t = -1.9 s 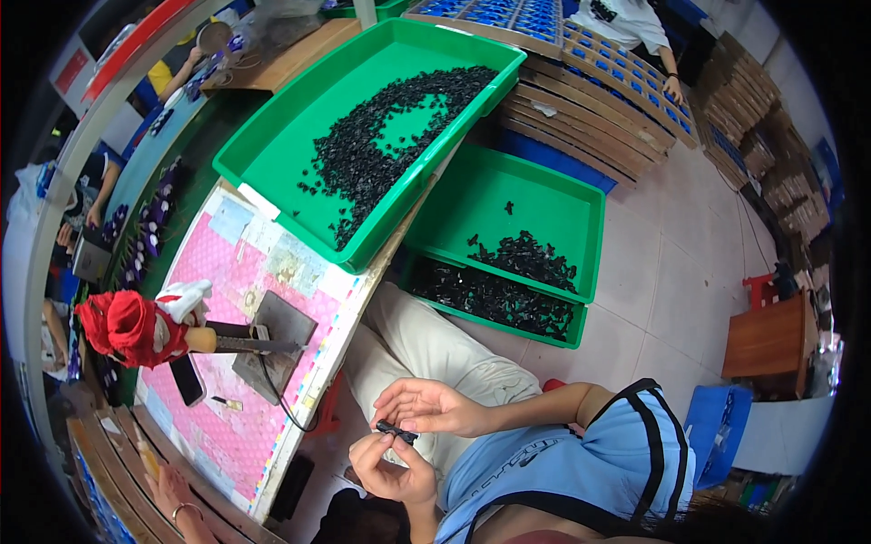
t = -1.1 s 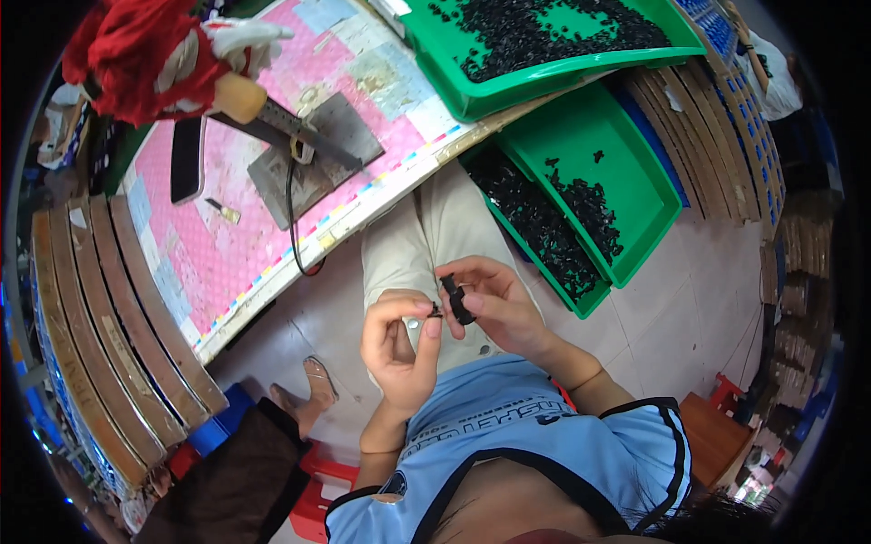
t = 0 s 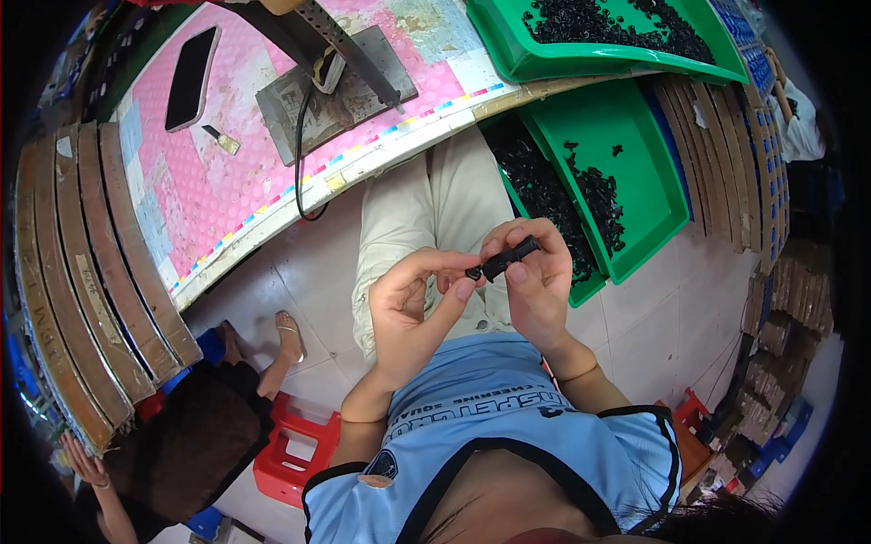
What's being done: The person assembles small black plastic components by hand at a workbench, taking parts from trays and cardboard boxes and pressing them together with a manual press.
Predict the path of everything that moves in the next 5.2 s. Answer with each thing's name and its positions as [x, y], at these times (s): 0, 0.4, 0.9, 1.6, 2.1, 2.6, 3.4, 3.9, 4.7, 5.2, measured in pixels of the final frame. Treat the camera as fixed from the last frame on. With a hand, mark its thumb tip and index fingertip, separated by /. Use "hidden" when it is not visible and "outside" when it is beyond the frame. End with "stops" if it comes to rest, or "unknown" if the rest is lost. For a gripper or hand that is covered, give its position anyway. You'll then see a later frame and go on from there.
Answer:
curved black plastic part: [509, 257] [508, 254] [474, 257] [461, 258] [480, 266] [484, 278] [468, 260] [456, 231] [421, 144] [415, 120]
small black plastic pin: [474, 273] [469, 270] [453, 266] [459, 272] [463, 277] [462, 281] [447, 268] hidden hidden hidden
left hand: [469, 286]/[467, 258] [471, 289]/[457, 267] [453, 275]/[440, 266] [426, 264]/[421, 253] [461, 284]/[452, 272] [450, 283]/[458, 281] [450, 278]/[436, 237] [440, 245]/[431, 223] [410, 171]/[408, 152] [406, 160]/[403, 126]
right hand: [511, 271]/[512, 234] [502, 271]/[516, 233] [468, 278]/[487, 255] [460, 278]/[473, 254] [476, 286]/[496, 261] [475, 297]/[493, 275] [470, 271]/[488, 226] [481, 231]/[477, 215] [446, 154]/[448, 145] [446, 125]/[446, 114]

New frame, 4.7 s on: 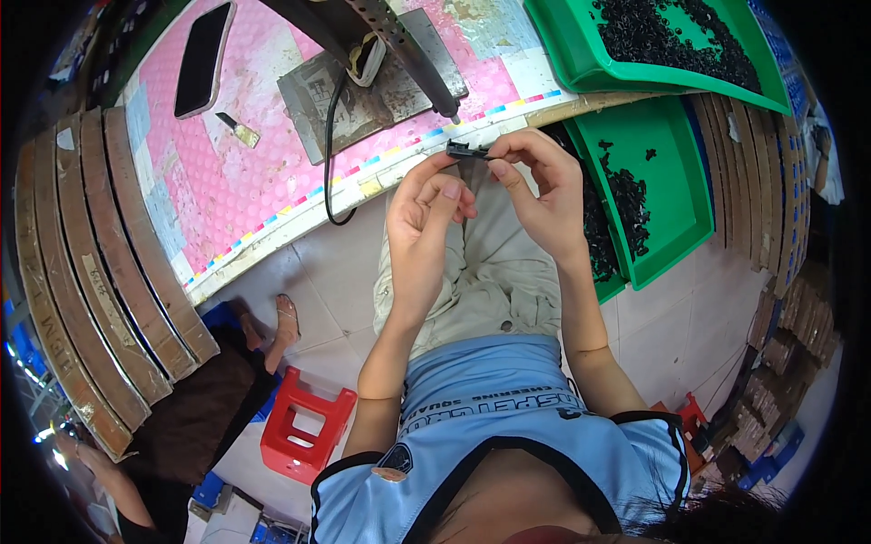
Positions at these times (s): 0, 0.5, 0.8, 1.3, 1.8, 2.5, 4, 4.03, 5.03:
curved black plastic part: [468, 151] [466, 127] [467, 125] [467, 126] [466, 134] [517, 190] hidden hidden hidden
left hand: [455, 183]/[453, 159] [454, 173]/[451, 131] [455, 172]/[454, 131] unknown
right hand: [495, 165]/[497, 155] [500, 137]/[503, 125] [503, 134]/[505, 125] [501, 134]/[506, 124] [501, 142]/[503, 132] [535, 200]/[537, 192] [564, 218]/[569, 218] [565, 218]/[569, 218] [582, 189]/[582, 180]

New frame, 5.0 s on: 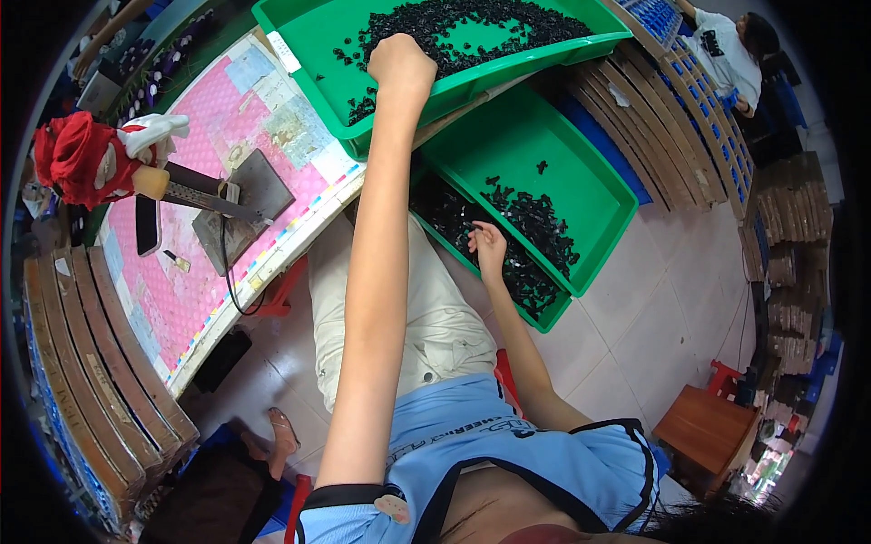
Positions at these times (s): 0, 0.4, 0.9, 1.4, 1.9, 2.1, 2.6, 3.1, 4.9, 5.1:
curved black plastic part: [475, 227] [478, 213] [491, 239] [441, 281] [403, 293] [396, 291] [383, 275] [390, 259] [372, 281] [364, 288]
small black plastic pin: hidden hidden [451, 200] [368, 283] [358, 302] [367, 297] [357, 277] [370, 269] [360, 295] hidden
left hand: [416, 55]/[408, 57] [419, 41]/[410, 42] [437, 211]/[433, 205] [366, 293]/[358, 279] [357, 308]/[349, 290] [370, 308]/[356, 290] [364, 288]/[347, 277] [371, 278]/[360, 270] [367, 301]/[348, 273] [358, 300]/[335, 276]
right hand: [476, 230]/[474, 222] [479, 215]/[476, 206] [496, 240]/[481, 223] [445, 284]/[441, 260] [416, 291]/[399, 273] [403, 295]/[387, 273] [398, 282]/[392, 258] [394, 265]/[402, 248] [393, 279]/[388, 274] [384, 286]/[383, 277]

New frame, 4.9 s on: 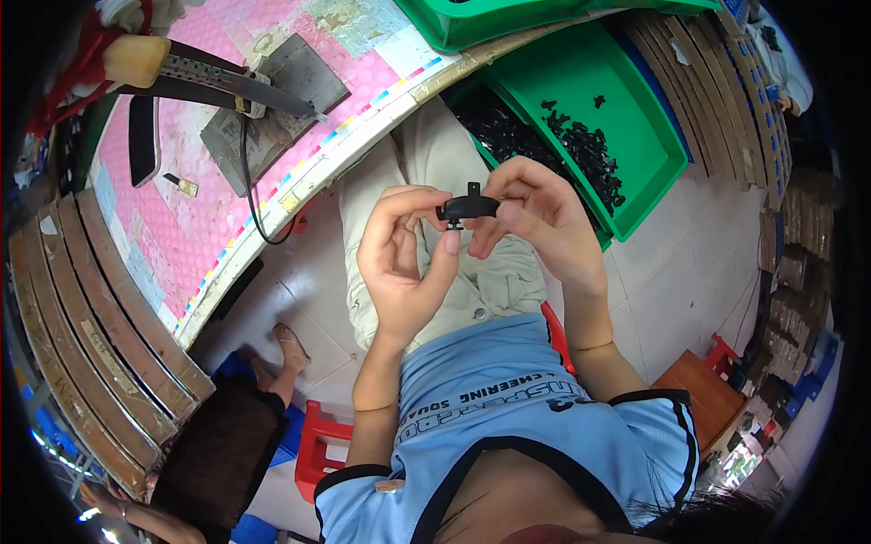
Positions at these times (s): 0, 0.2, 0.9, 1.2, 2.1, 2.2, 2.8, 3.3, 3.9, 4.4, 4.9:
curved black plastic part: [471, 207] [454, 213] [370, 155] [350, 129] [347, 121] [346, 121] [343, 121] [370, 161] hidden hidden hidden
left hand: [458, 232]/[441, 194] [439, 228]/[416, 196] [356, 180]/[363, 167] [342, 170]/[343, 140] [339, 169]/[341, 131] [339, 169]/[343, 131] [342, 170]/[344, 131] [368, 200]/[369, 164] [433, 237]/[447, 216] [458, 239]/[472, 228] [558, 161]/[565, 141]
right hand: [503, 207]/[491, 199] [483, 214]/[480, 202] [397, 159]/[396, 152] [383, 130]/[382, 119] [380, 116]/[377, 104] [380, 115]/[377, 104] [379, 118]/[377, 106] [410, 159]/[399, 146] [571, 134]/[569, 129] [527, 176]/[533, 180] [522, 181]/[527, 184]

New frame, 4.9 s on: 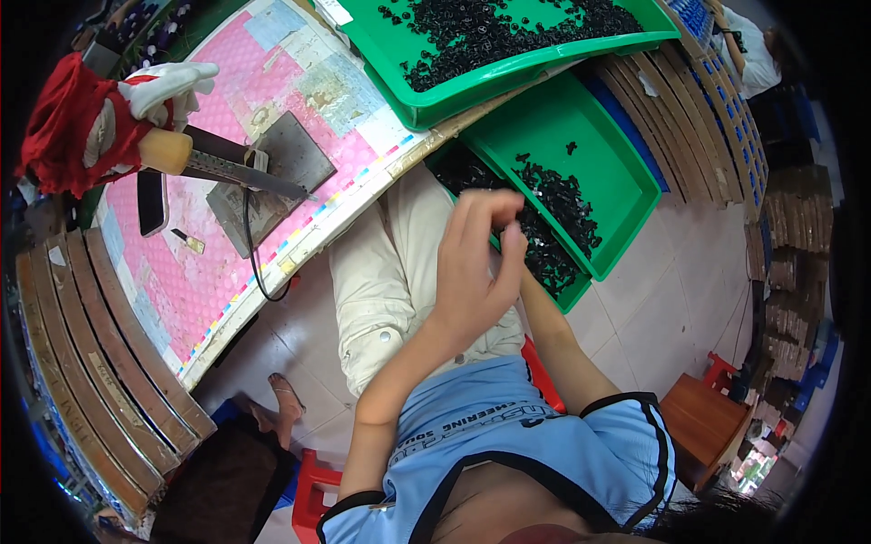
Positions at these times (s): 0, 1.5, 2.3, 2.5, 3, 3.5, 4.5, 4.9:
handful of small black plastic pins: hidden hidden [556, 27] [626, 140] [227, 338] [161, 287] [173, 293] [175, 292]
left hand: [512, 224]/[517, 206] [495, 20]/[478, 27] outside/[561, 15] [603, 75]/[618, 120] [207, 295]/[235, 305] [164, 266]/[160, 267] [165, 289]/[165, 274] [161, 296]/[159, 274]
right hand: [502, 232]/[507, 234] [504, 231]/[511, 232] [503, 230]/[508, 233] [501, 231]/[507, 232] [511, 228]/[517, 233] [512, 228]/[516, 233] [442, 212]/[442, 208] [433, 218]/[434, 215]

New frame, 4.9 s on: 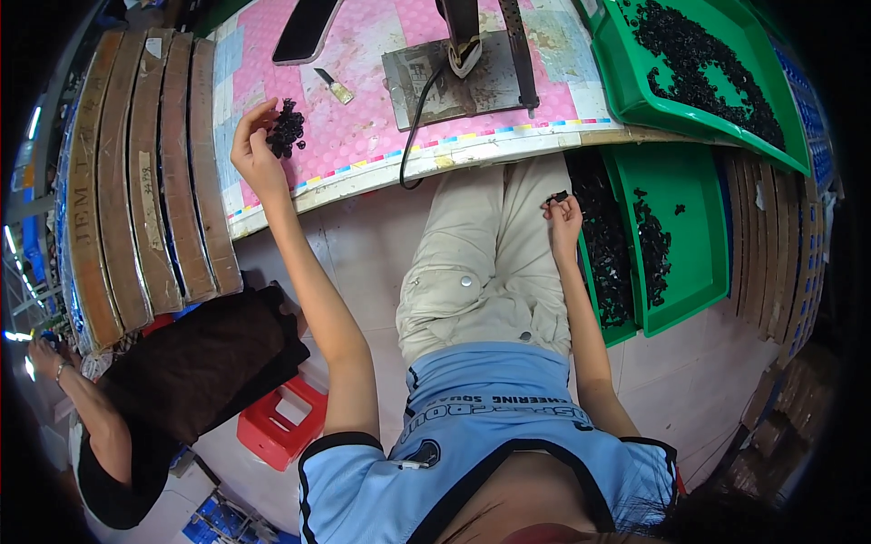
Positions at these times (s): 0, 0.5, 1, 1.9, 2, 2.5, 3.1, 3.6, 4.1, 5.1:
curved black plastic part: [555, 199] [556, 199] [560, 208] [575, 274] [576, 280] [580, 279] [580, 281] [583, 281] [578, 279] [574, 290]
small black plastic pin: hidden hidden hidden [545, 272] [546, 272] [555, 273] [563, 269] [560, 271] [562, 281] [555, 292]
left hand: [264, 127]/[275, 104] [267, 126]/[276, 110] [300, 150]/[294, 143] [546, 280]/[543, 261] [544, 279]/[543, 264] [545, 277]/[550, 262] [550, 272]/[555, 257] [548, 283]/[554, 271] [554, 288]/[551, 270] [544, 302]/[546, 281]
right hand: [552, 200]/[554, 197] [552, 200]/[555, 199] [555, 212]/[558, 210] [569, 286]/[567, 276] [569, 295]/[567, 284] [594, 288]/[569, 284] [597, 287]/[565, 284] [599, 287]/[571, 288] [594, 284]/[571, 293] [588, 292]/[568, 309]

